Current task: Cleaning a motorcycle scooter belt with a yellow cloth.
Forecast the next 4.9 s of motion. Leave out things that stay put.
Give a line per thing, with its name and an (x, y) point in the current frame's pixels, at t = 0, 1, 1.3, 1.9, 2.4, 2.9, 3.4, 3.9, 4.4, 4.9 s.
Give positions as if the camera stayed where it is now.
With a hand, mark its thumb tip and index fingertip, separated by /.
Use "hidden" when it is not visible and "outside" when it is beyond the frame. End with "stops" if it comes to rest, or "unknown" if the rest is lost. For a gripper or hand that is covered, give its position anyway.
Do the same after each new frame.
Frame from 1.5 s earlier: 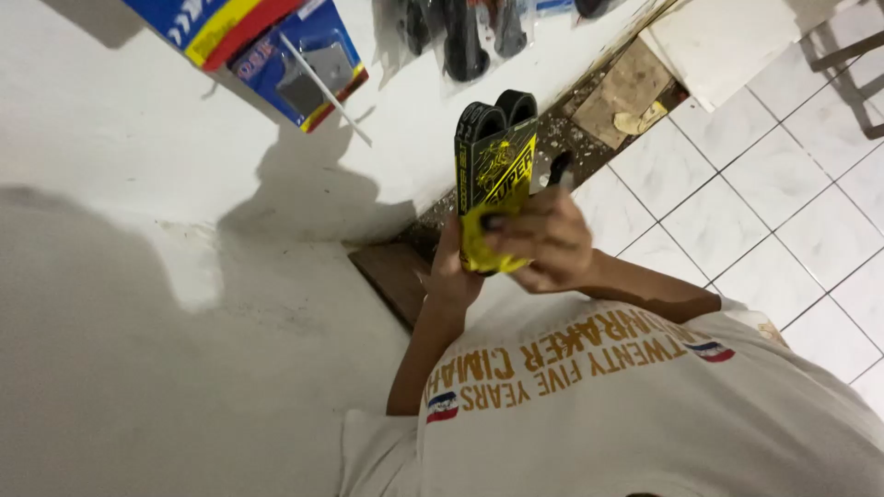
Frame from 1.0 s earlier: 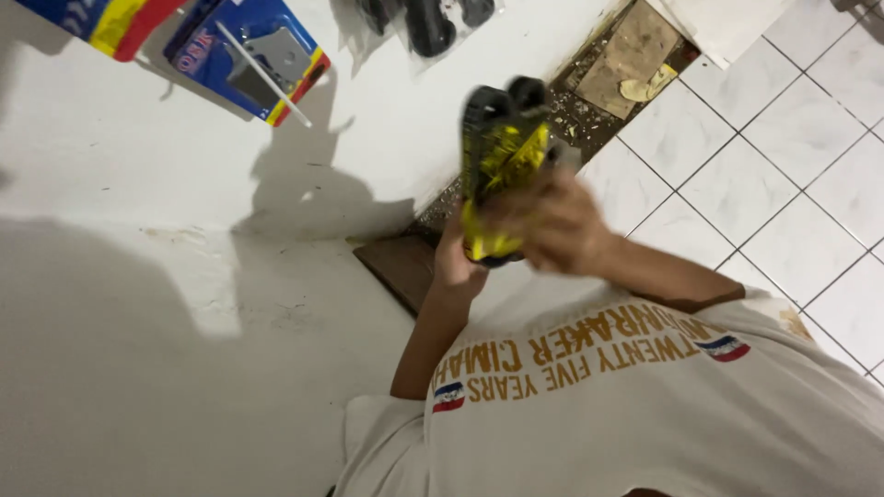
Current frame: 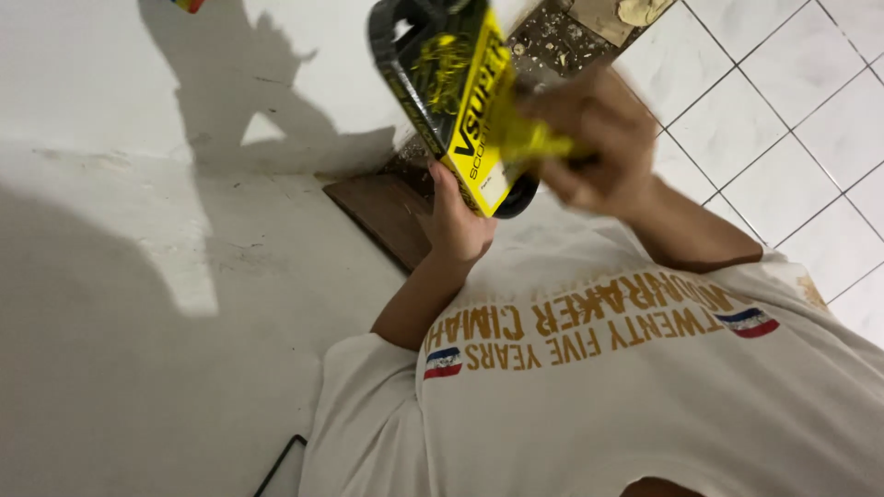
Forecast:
scooter belt in yellow and black sleeve: (463, 97) (412, 109) (404, 109) (428, 98) (410, 101) (435, 107) (451, 117) (451, 122) (459, 118) (442, 106)
yellow cloth: (532, 138) (542, 154) (525, 168) (519, 186) (507, 204) (537, 129) (540, 123) (595, 101) (560, 124) (586, 99)
left hand: (429, 167)/(466, 129) (420, 193)/(461, 143) (415, 201)/(452, 141) (450, 184)/(474, 153) (439, 185)/(466, 146) (416, 194)/(463, 149) (453, 210)/(479, 144) (448, 195)/(475, 158) (418, 185)/(467, 146) (397, 175)/(440, 126)
right hand: (525, 151)/(533, 118) (542, 157)/(541, 122) (521, 191)/(526, 159) (520, 207)/(517, 168) (513, 227)/(505, 190) (525, 168)/(530, 126) (542, 125)/(558, 74) (627, 57)/(608, 0) (565, 92)/(608, 80) (569, 106)/(609, 71)

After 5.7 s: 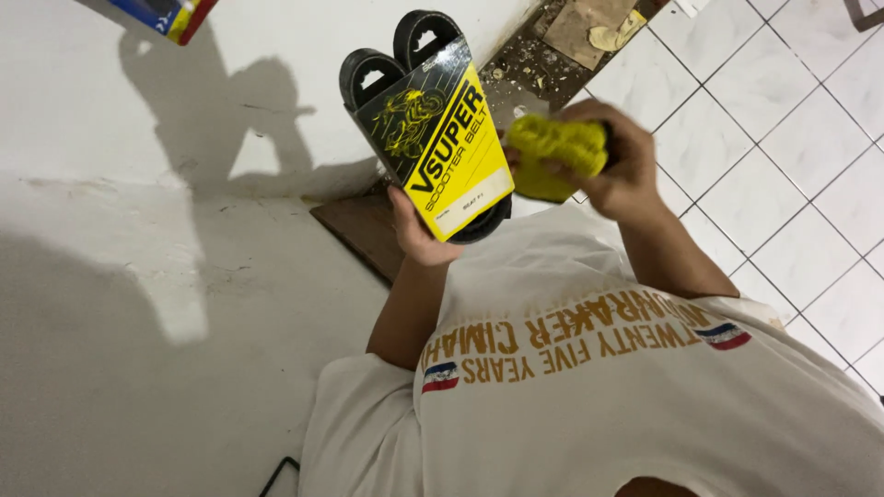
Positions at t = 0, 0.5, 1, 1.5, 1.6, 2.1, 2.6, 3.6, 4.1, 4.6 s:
scooter belt in yellow and black sleeve: (434, 133) (476, 133) (478, 123) (496, 138) (492, 138) (490, 132) (503, 139) (508, 146) stops
yellow cloth: (555, 152) (522, 147) (524, 126) (549, 101) (544, 101) (541, 104) (555, 93) (568, 93) (542, 132) (589, 69)
left hand: (389, 193)/(434, 146) (477, 198)/(484, 173) (467, 191)/(481, 150) (475, 184)/(491, 147) (475, 185)/(488, 145) (475, 182)/(482, 140) (477, 184)/(488, 144) (485, 192)/(487, 151) (480, 187)/(491, 145) (468, 192)/(486, 154)
right hand: (553, 165)/(564, 124) (525, 117)/(602, 71) (504, 185)/(537, 99) (521, 130)/(540, 71) (526, 123)/(533, 73) (539, 108)/(562, 55) (566, 78)/(582, 32) (582, 91)/(610, 38) (558, 137)/(574, 93) (605, 62)/(630, 11)

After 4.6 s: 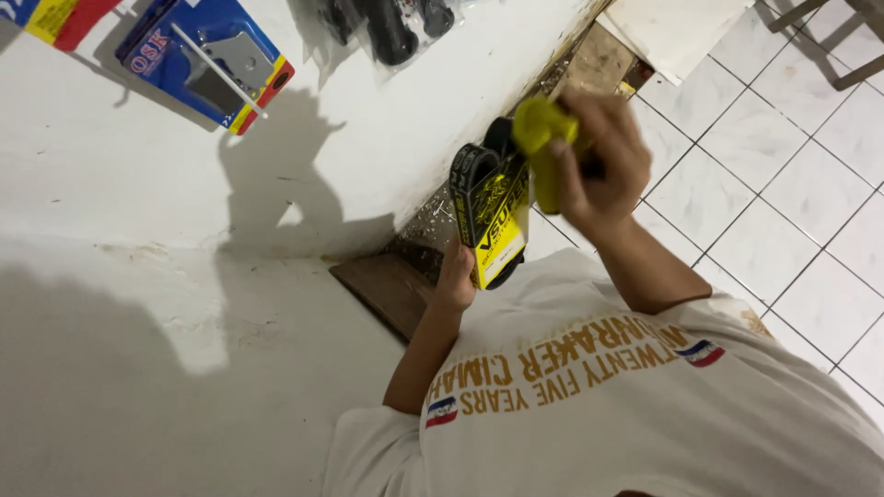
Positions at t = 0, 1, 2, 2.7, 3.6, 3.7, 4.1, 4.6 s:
scooter belt in yellow and black sleeve: (495, 204) (484, 195) (455, 170) (451, 175) (453, 179) (451, 171) (419, 171) (411, 172)
yellow cloth: (544, 141) (506, 179) (477, 226) (499, 211) (521, 204) (528, 190) (493, 234) (495, 223)
left hand: (462, 246)/(477, 211) (466, 238)/(481, 205) (442, 226)/(472, 210) (427, 227)/(463, 197) (429, 245)/(471, 208) (439, 240)/(478, 210) (406, 233)/(446, 190) (414, 243)/(447, 199)
right hand: (557, 135)/(570, 95) (518, 172)/(526, 140) (487, 210)/(482, 180) (498, 206)/(495, 176) (523, 188)/(522, 161) (533, 180)/(533, 154) (495, 231)/(491, 203) (497, 217)/(491, 190)

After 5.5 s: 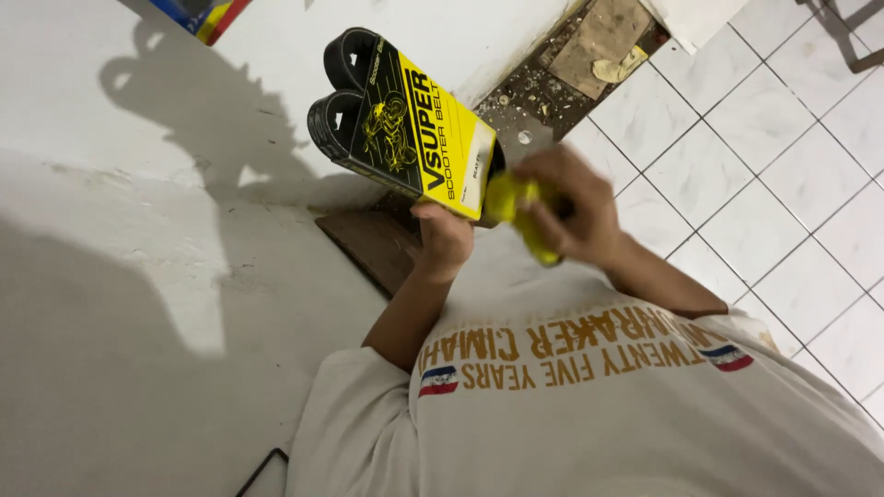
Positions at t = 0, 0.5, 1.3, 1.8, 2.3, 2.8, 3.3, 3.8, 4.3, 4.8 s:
scooter belt in yellow and black sleeve: (414, 131) (439, 124) (458, 120) (448, 111) (441, 108) (441, 116) (416, 128) (431, 126) (449, 127) (465, 135)
yellow cloth: (522, 207) (521, 200) (541, 156) (531, 162) (528, 154) (506, 200) (516, 176) (489, 216) (518, 171) (542, 142)
left hand: (416, 207)/(449, 155) (443, 199)/(483, 156) (453, 206)/(489, 164) (441, 194)/(481, 149) (434, 198)/(473, 149) (429, 196)/(455, 161) (447, 204)/(452, 176) (438, 216)/(463, 174) (441, 214)/(470, 176) (476, 206)/(464, 179)
right hand: (521, 201)/(519, 168) (528, 192)/(531, 161) (547, 144)/(553, 120) (543, 145)/(547, 119) (522, 153)/(549, 111) (506, 211)/(518, 179) (506, 189)/(520, 169) (490, 211)/(498, 175) (513, 184)/(530, 156) (536, 129)/(564, 104)

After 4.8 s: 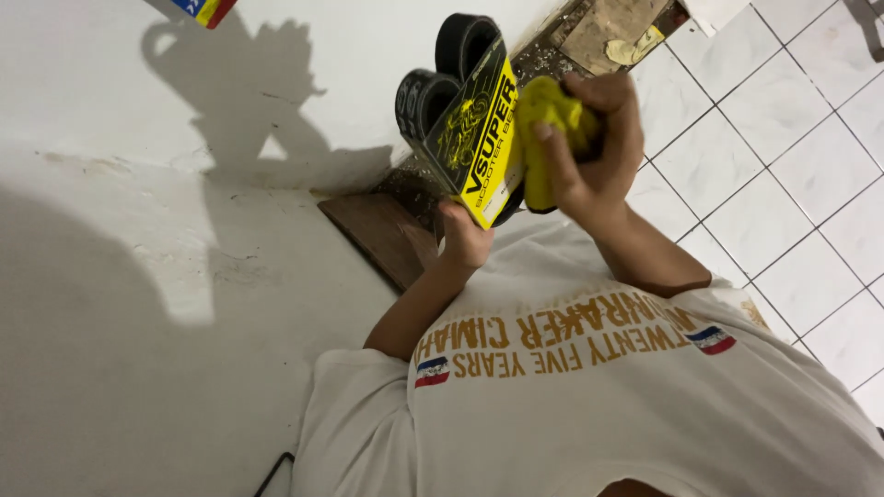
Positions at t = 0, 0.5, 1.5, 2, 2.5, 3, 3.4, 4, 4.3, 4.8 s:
scooter belt in yellow and black sleeve: (472, 127) (484, 134) (492, 154) (491, 149) (501, 142) (516, 151) (503, 153) (503, 169) (513, 150) (492, 161)
yellow cloth: (552, 133) (524, 183) (486, 211) (480, 198) (490, 191) (508, 170) (480, 206) (524, 141) (486, 195) (514, 156)
left hand: (485, 200)/(473, 171) (497, 216)/(483, 205) (440, 193)/(509, 191) (434, 176)/(493, 172) (438, 165)/(488, 147) (475, 182)/(501, 173) (447, 178)/(484, 176) (461, 173)/(499, 166) (451, 168)/(490, 161) (450, 176)/(485, 166)
right hand: (546, 119)/(575, 92) (528, 193)/(553, 177) (491, 230)/(506, 210) (492, 211)/(504, 186) (496, 212)/(505, 183) (514, 193)/(538, 163) (491, 219)/(508, 187) (527, 150)/(561, 116) (491, 209)/(507, 186) (518, 164)/(545, 131)

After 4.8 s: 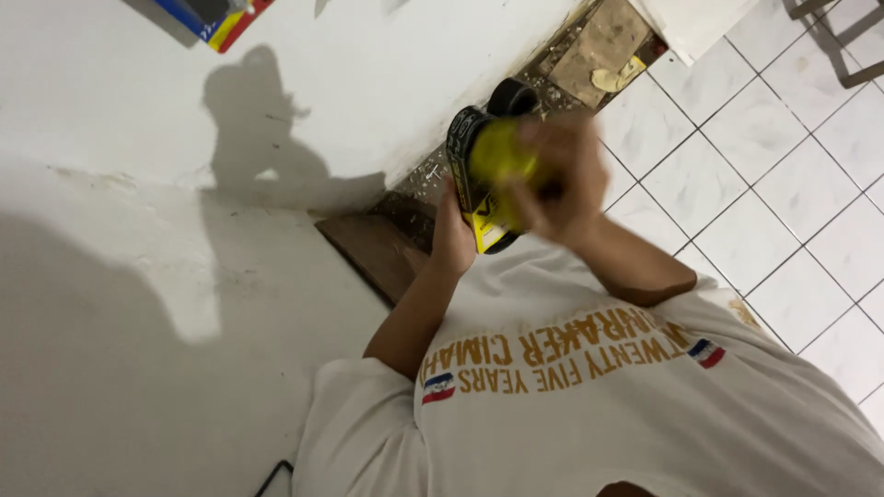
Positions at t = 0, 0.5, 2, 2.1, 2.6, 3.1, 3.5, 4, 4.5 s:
yellow cloth: (506, 163) (551, 110) (505, 168) (549, 113) (561, 126) (547, 151) (556, 137) (574, 132) (554, 147)
left hand: (444, 184)/(479, 173) (444, 178)/(477, 166) (430, 176)/(465, 153) (442, 178)/(476, 159) stops
right hand: (510, 171)/(535, 138) (539, 117)/(573, 76) (502, 171)/(536, 124) (539, 117)/(582, 72) (552, 123)/(586, 88) (538, 140)/(566, 107) (543, 132)/(576, 98) (565, 121)/(600, 92) (548, 139)/(581, 106)

